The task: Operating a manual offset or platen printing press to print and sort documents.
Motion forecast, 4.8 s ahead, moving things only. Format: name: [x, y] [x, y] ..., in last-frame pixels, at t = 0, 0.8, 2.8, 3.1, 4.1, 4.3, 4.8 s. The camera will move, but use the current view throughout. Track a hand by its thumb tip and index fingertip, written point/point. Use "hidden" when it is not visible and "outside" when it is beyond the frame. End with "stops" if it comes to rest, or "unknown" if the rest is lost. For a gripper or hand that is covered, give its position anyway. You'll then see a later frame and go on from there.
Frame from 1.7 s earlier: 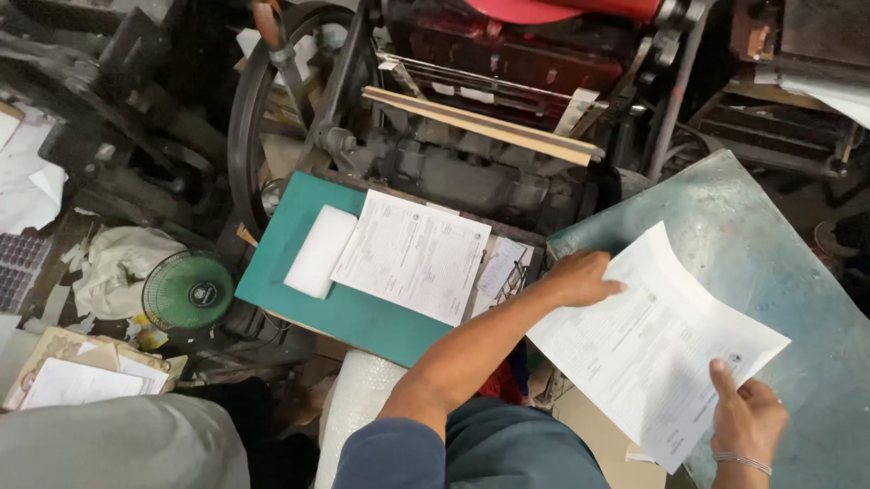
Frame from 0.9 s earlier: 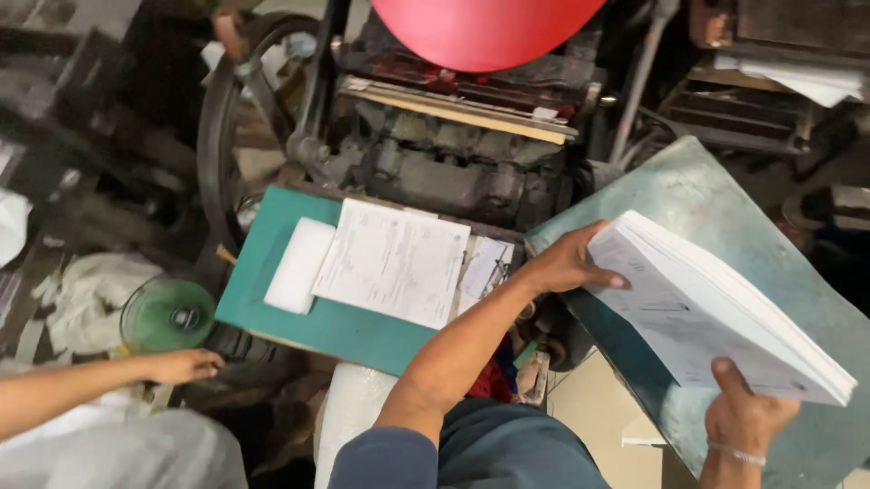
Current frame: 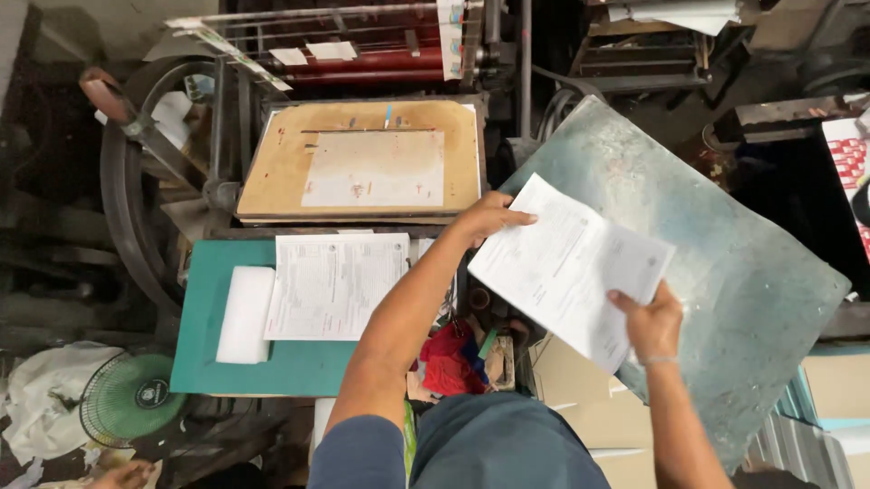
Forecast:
thick stack of printed forms: [571, 269] [572, 299] [571, 239] [576, 230] [498, 281] stops
bubble-wrap padded stool: [326, 424] hidden [324, 480] [346, 465] [364, 425] [369, 429] [363, 422]
left hand: [534, 221]/[528, 218] [546, 248]/[568, 211] [347, 477]/[335, 470] [372, 458]/[339, 442] [359, 463]/[381, 434] [353, 466]/[381, 442] [351, 478]/[382, 458]
right hand: [614, 296]/[631, 277] [630, 319]/[650, 304] [661, 247]/[648, 232] [662, 248]/[645, 238] [399, 374]/[410, 374] [418, 365]/[433, 362] [432, 358]/[449, 356]

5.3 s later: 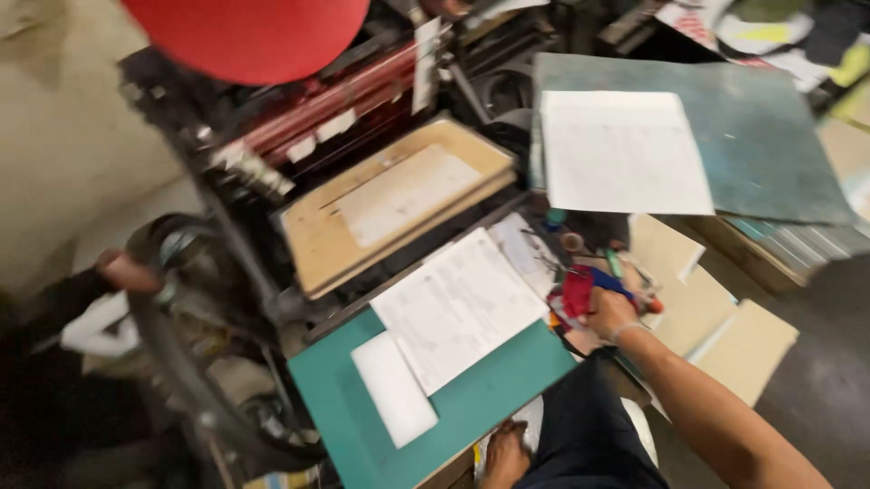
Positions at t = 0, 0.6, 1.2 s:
left hand: [520, 440]/[520, 416] [507, 386]/[494, 371] [521, 415]/[514, 398]
right hand: [580, 319]/[593, 306] [594, 303]/[608, 294] [603, 310]/[620, 293]

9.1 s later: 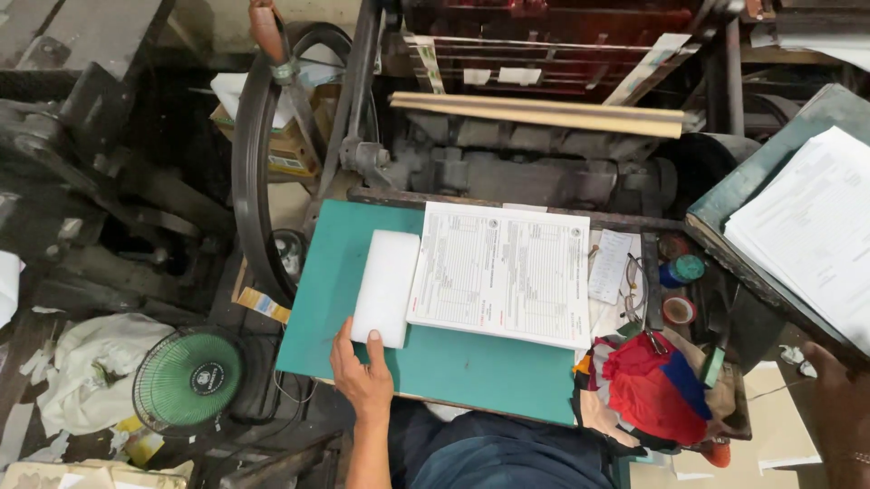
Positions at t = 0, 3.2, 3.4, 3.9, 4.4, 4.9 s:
single printed form sheet: hidden hidden [699, 210] [565, 164] [513, 141] [542, 113]
press lever with reddish-brown handle: [283, 71] [283, 71] [283, 71] [306, 111] [303, 132] [252, 207]
left hand: [374, 334]/[349, 320] [382, 257]/[371, 238] [360, 192]/[361, 193] [318, 78]/[299, 40] [324, 95]/[292, 65] [263, 227]/[227, 212]

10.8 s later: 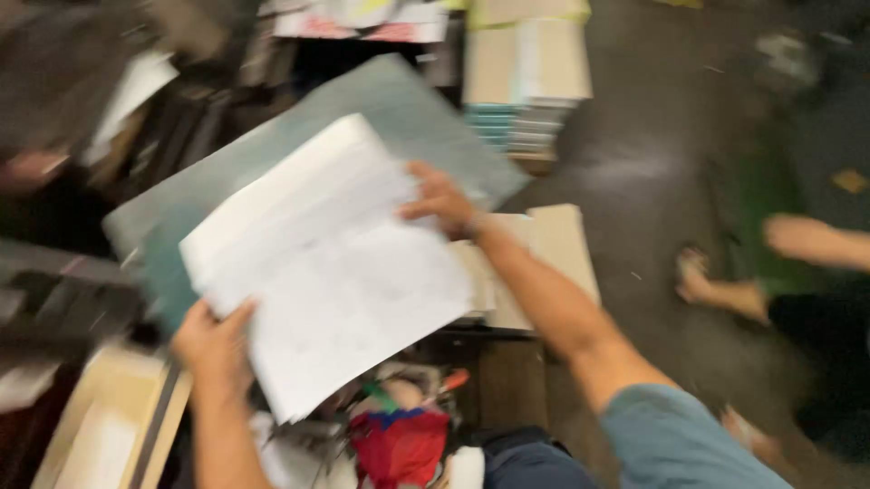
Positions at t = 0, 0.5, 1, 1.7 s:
thick stack of printed forms: [326, 265] [347, 254] [312, 269] [300, 221]
right hand: [408, 220]/[399, 178] [372, 232]/[373, 192] [364, 224]/[368, 226] [404, 190]/[392, 186]

